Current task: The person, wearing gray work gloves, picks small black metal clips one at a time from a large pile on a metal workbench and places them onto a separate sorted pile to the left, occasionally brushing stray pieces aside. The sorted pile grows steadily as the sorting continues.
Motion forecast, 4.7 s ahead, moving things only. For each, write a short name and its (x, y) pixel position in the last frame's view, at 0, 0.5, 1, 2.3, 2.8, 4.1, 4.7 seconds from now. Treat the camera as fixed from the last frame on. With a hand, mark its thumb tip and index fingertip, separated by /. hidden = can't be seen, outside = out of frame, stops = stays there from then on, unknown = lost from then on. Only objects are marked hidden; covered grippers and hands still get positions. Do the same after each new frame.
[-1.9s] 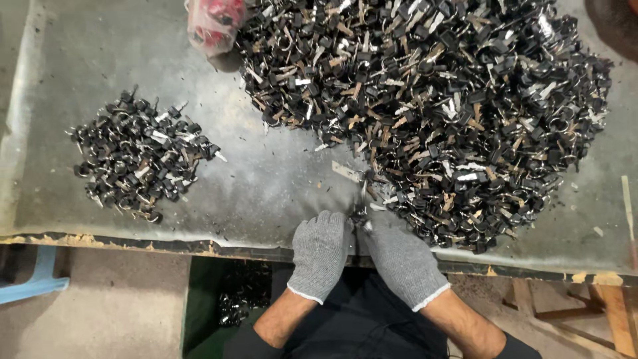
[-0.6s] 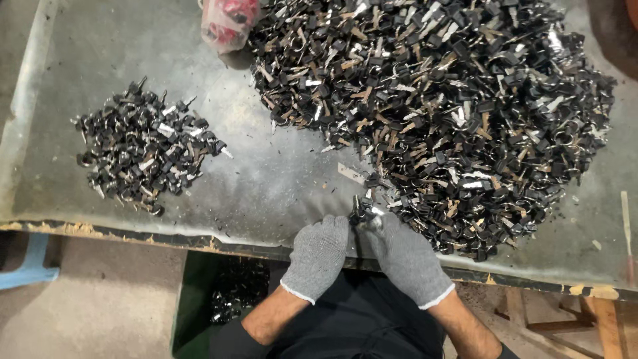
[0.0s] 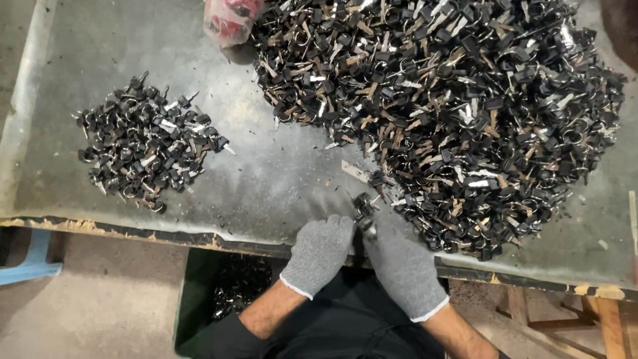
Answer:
bunch of black-headed keys: (363, 207) (365, 207) (366, 203) (370, 223) (367, 211) (368, 203) (363, 209)
small metal trimming blade: (369, 229) (379, 225) (377, 224) (371, 242) (372, 229) hidden (364, 229)
left hand: (344, 238)/(343, 231) (355, 235)/(345, 234) (350, 217)/(348, 200) (362, 220)/(365, 211) (348, 226)/(345, 210) (346, 229)/(355, 209) (350, 232)/(347, 228)
right hand: (372, 238)/(379, 227) (369, 231)/(371, 212) (374, 235)/(383, 208) (366, 250)/(379, 225) (368, 240)/(375, 229) (370, 230)/(375, 224) (368, 243)/(375, 232)

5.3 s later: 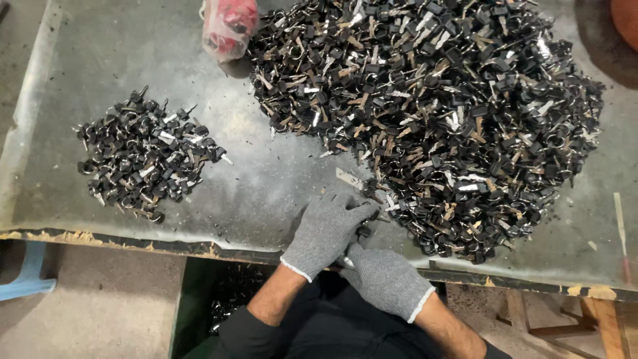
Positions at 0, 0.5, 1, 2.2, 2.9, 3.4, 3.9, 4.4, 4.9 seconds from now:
bunch of black-headed keys: (367, 225) (358, 210) (358, 213) (356, 210) (356, 210) (354, 212) (274, 196) (188, 201) (188, 201)
bunch of black-headed keys: (370, 187) (370, 187) (370, 187) (370, 187) (370, 187) (370, 187) (370, 187) (369, 207) (354, 217)
small metal trimming blade: (347, 260) (363, 232) (357, 233) (352, 237) (358, 240) (352, 236) (366, 235) (375, 241) (361, 230)
left hand: (356, 222)/(368, 209) (348, 235)/(345, 222) (342, 238)/(344, 226) (338, 238)/(345, 222) (341, 237)/(338, 225) (339, 242)/(345, 222) (316, 209)/(313, 196) (355, 220)/(356, 207) (342, 238)/(348, 225)
right hand: (349, 269)/(360, 256) (359, 242)/(367, 216) (366, 241)/(372, 233) (354, 244)/(363, 237) (370, 253)/(372, 242) (357, 244)/(363, 233) (366, 248)/(376, 213) (372, 252)/(378, 219) (368, 240)/(371, 217)

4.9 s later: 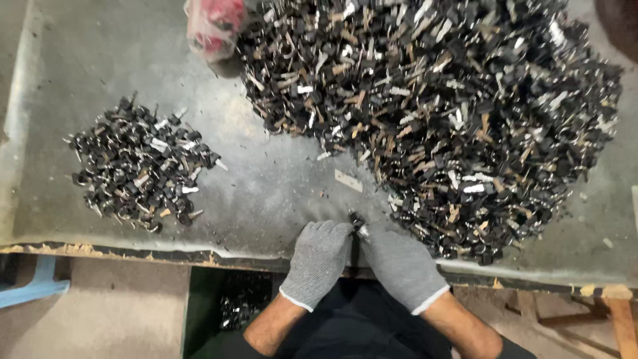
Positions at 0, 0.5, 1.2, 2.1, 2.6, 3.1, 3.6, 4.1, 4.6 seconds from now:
bunch of black-headed keys: (355, 219) (347, 214) (353, 237) (358, 224) (349, 217) (350, 219) (351, 218) (348, 215) (355, 215)
small metal trimming blade: (363, 231) (358, 239) (361, 240) (353, 260) (359, 232) (358, 235) (360, 235) (361, 236) (360, 229)
left hand: (344, 241)/(349, 228) (343, 243)/(350, 220) (343, 246)/(341, 244) (356, 230)/(355, 215) (346, 236)/(347, 223) (345, 232)/(345, 229) (345, 232)/(345, 227) (344, 234)/(343, 217) (341, 241)/(346, 229)
right hand: (370, 242)/(373, 218) (371, 248)/(374, 242) (371, 257)/(375, 250) (361, 268)/(369, 255) (362, 241)/(368, 223) (375, 242)/(378, 232) (378, 241)/(378, 235) (362, 246)/(371, 219) (365, 234)/(363, 211)

